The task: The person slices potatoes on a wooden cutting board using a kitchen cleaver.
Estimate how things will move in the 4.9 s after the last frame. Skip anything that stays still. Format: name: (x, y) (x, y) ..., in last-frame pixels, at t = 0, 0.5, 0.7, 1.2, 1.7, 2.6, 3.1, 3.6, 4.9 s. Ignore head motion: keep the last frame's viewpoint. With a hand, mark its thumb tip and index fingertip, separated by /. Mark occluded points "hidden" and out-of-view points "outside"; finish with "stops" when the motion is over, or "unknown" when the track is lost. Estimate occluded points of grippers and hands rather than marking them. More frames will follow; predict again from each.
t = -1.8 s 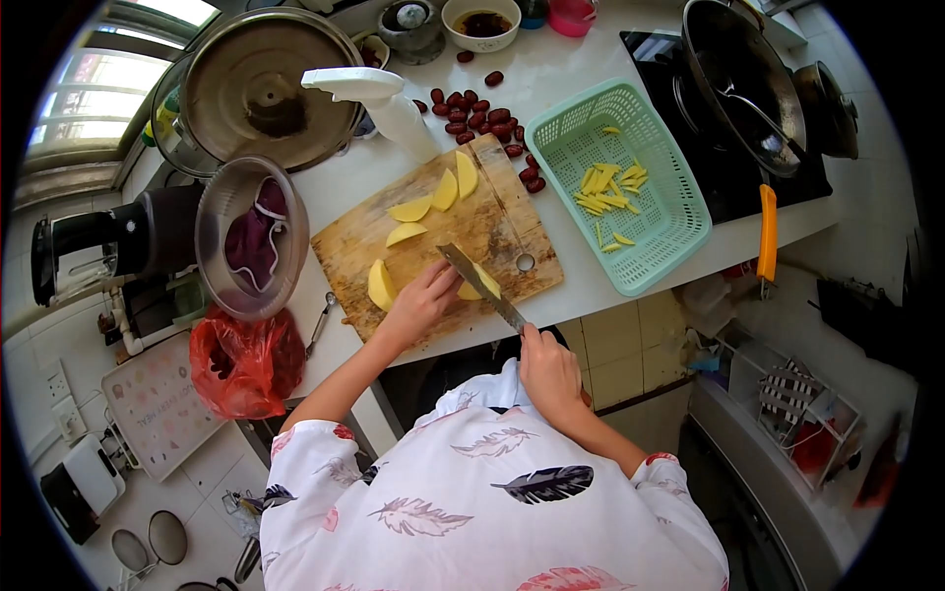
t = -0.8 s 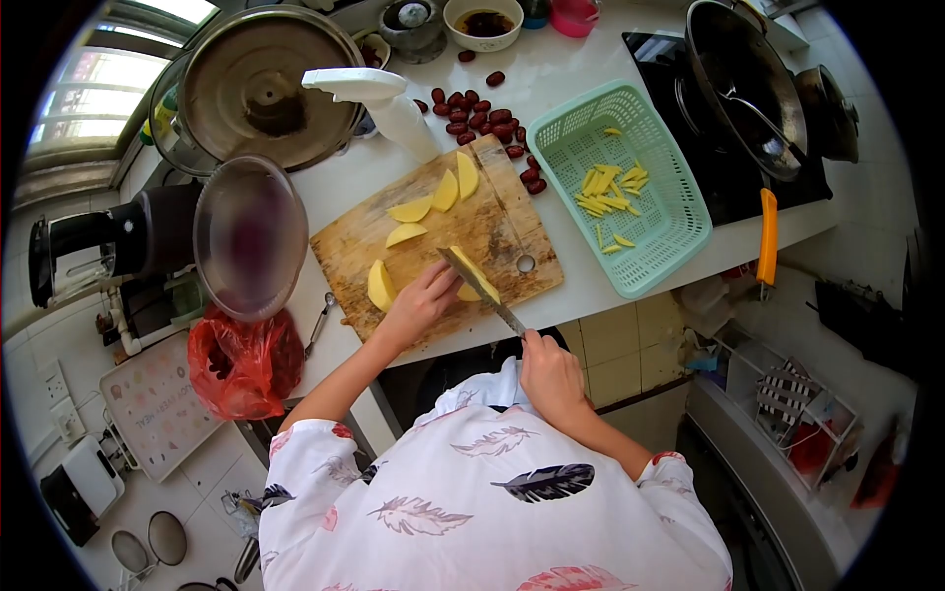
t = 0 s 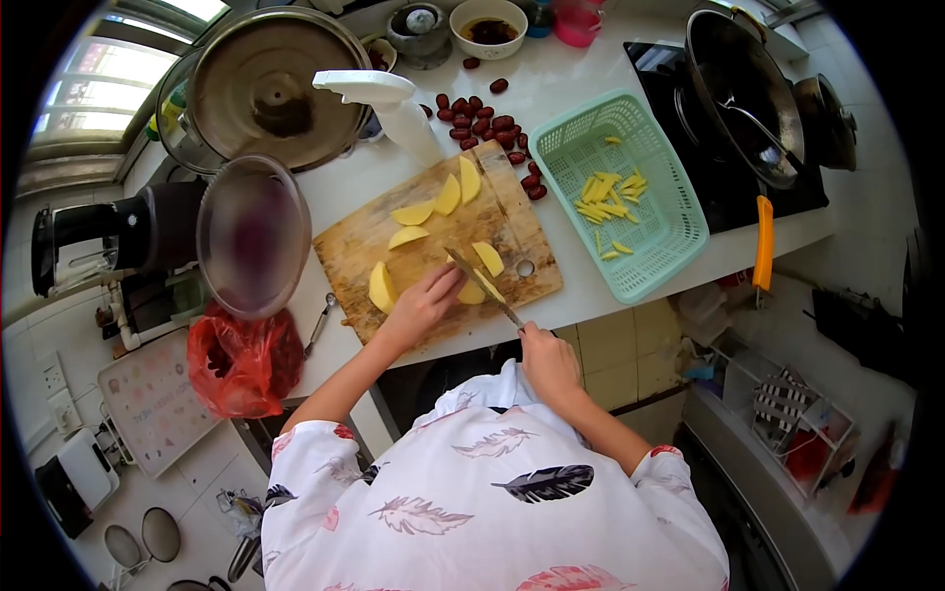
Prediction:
kitchen cleaver: (486, 288) (484, 297) (482, 299) (480, 299) (465, 272) (480, 297) (478, 299) (474, 302) (469, 293)
right hand: (526, 339)/(530, 339) (522, 348)/(530, 352) (520, 350)/(528, 353) (527, 357)/(527, 350) (511, 326)/(510, 320) (518, 349)/(527, 349) (517, 352)/(526, 354) (514, 354)/(523, 356) (521, 350)/(520, 343)

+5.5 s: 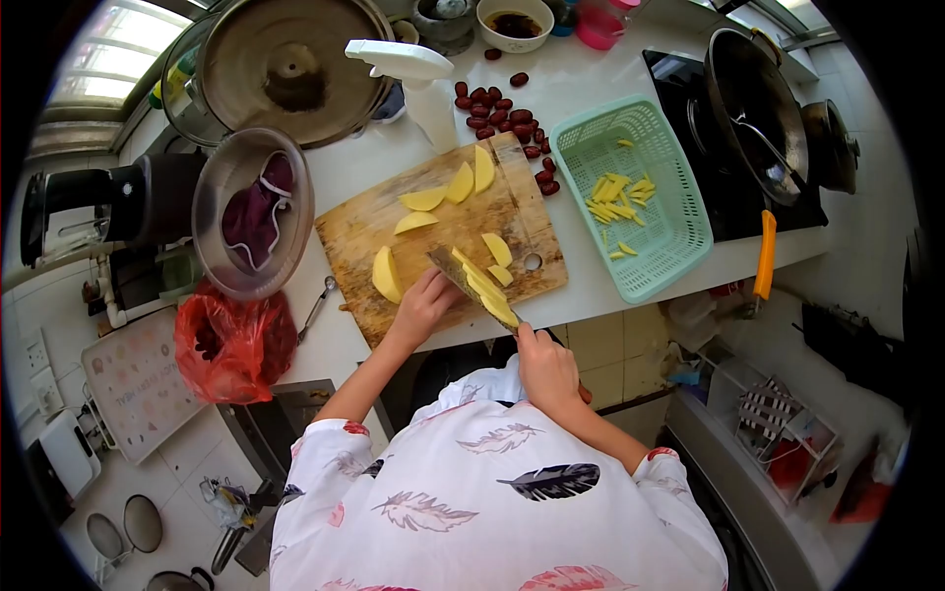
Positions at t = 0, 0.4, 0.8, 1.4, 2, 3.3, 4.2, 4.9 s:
kitchen cleaver: (474, 288) (472, 287) (466, 268) (479, 249) (512, 296) (494, 297) (498, 301) (524, 261)
peeled potato piece: hidden hidden (470, 283) (474, 286) hidden hidden hidden (446, 312)
long potato slice: hidden hidden hidden hidden (482, 282) (489, 259) (454, 212) (454, 212)
left hand: (451, 302)/(458, 285) (453, 300)/(460, 284) (457, 295)/(460, 282) (464, 297)/(471, 269) (480, 300)/(479, 249) (478, 285)/(483, 256) (436, 219)/(444, 197) (429, 235)/(427, 227)
right hand: (520, 341)/(526, 339) (516, 343)/(523, 340) (514, 325)/(514, 318) (522, 288)/(531, 288) (549, 303)/(532, 282) (553, 300)/(532, 281) (558, 310)/(542, 292) (558, 308)/(563, 306)

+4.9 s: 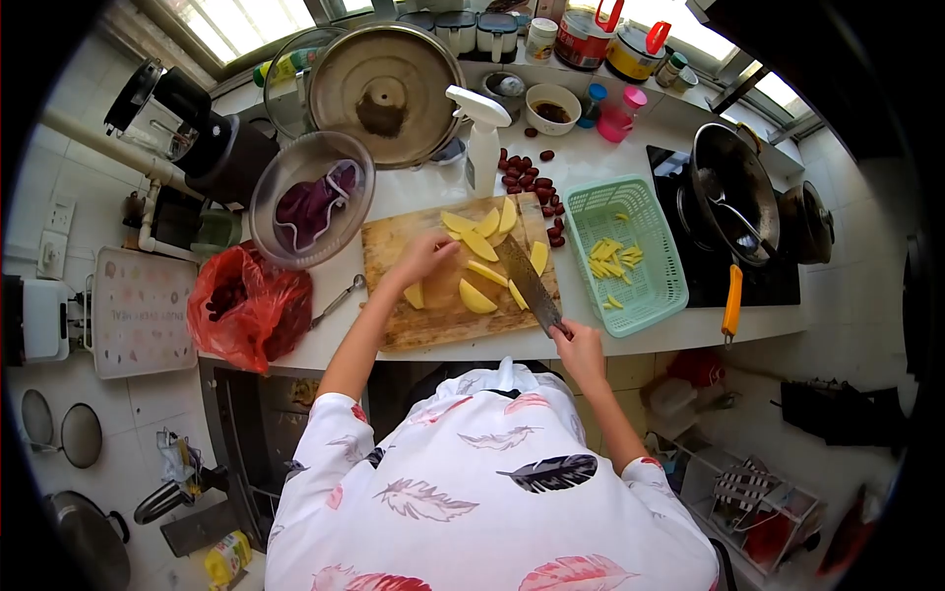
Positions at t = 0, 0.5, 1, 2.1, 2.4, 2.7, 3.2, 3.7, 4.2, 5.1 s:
kitchen cleaver: (530, 287) (504, 302) (474, 302) (459, 308) (457, 309) (458, 310) (447, 296) (465, 303) (480, 288) (468, 314)
peeled potato piece: (475, 297) (475, 297) (475, 297) (457, 299) stops
thick peeled potato wedge: (413, 294) (412, 271) (384, 267) stops
left hand: (457, 254)/(456, 250) (417, 284)/(411, 259) (435, 312)/(430, 300) (456, 323)/(454, 309) (456, 323)/(454, 309) (456, 323)/(454, 309) (457, 321)/(455, 310) (457, 322)/(456, 308) (457, 322)/(458, 310) (431, 326)/(435, 317)
right hand: (553, 328)/(557, 331) (535, 339)/(536, 332) (507, 343)/(508, 336) (497, 355)/(495, 333) (498, 359)/(495, 337) (501, 355)/(497, 336) (488, 338)/(487, 323) (506, 341)/(505, 332) (520, 323)/(518, 314) (522, 337)/(512, 320)

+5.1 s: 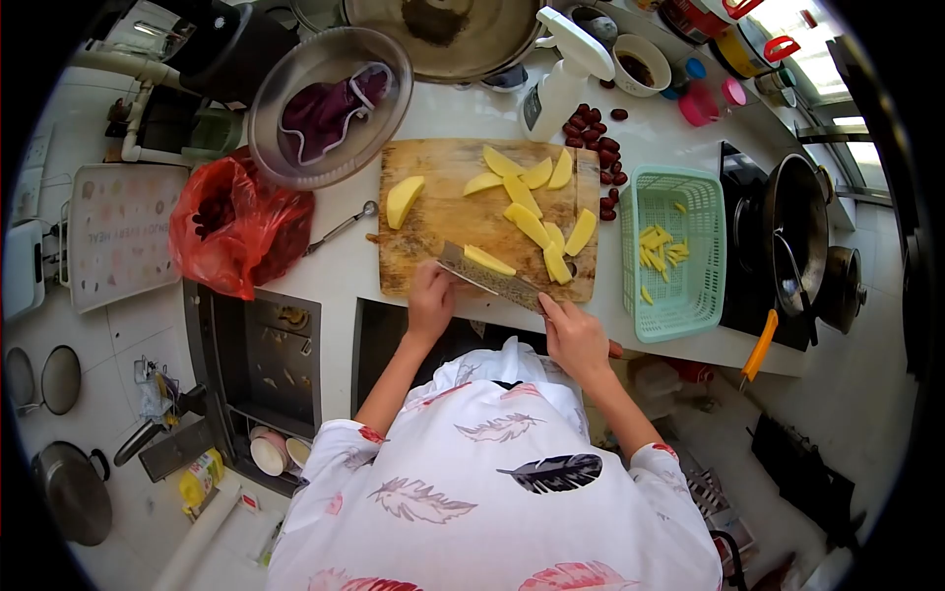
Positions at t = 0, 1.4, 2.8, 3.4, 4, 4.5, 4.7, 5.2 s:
kitchen cleaver: (495, 279) (492, 279) (490, 275) (490, 270) (487, 260) (519, 274) (511, 264) (487, 271)
left hand: (448, 280)/(455, 272) (413, 230)/(415, 228) (440, 259)/(444, 245) (442, 253)/(448, 243) (440, 242)/(431, 232) (484, 270)/(470, 253) (482, 268)/(470, 251) (471, 265)/(460, 259)
right hand: (549, 320)/(544, 299) (549, 316)/(542, 298) (541, 310)/(536, 295) (540, 307)/(537, 293) (535, 300)/(531, 292) (553, 325)/(551, 314) (541, 320)/(542, 308) (525, 327)/(524, 308)

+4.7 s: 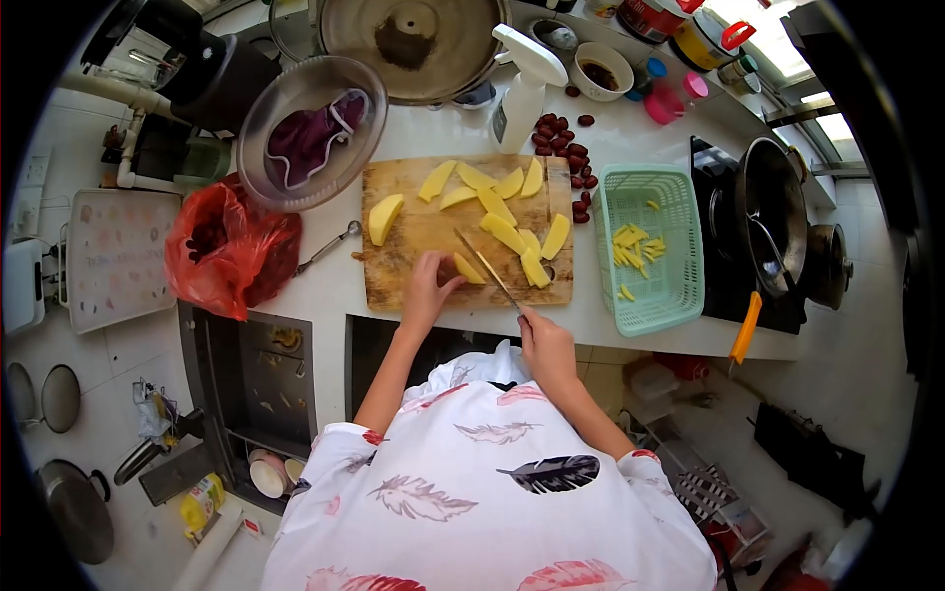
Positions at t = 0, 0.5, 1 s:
kitchen cleaver: (489, 270) (466, 279) (467, 280)

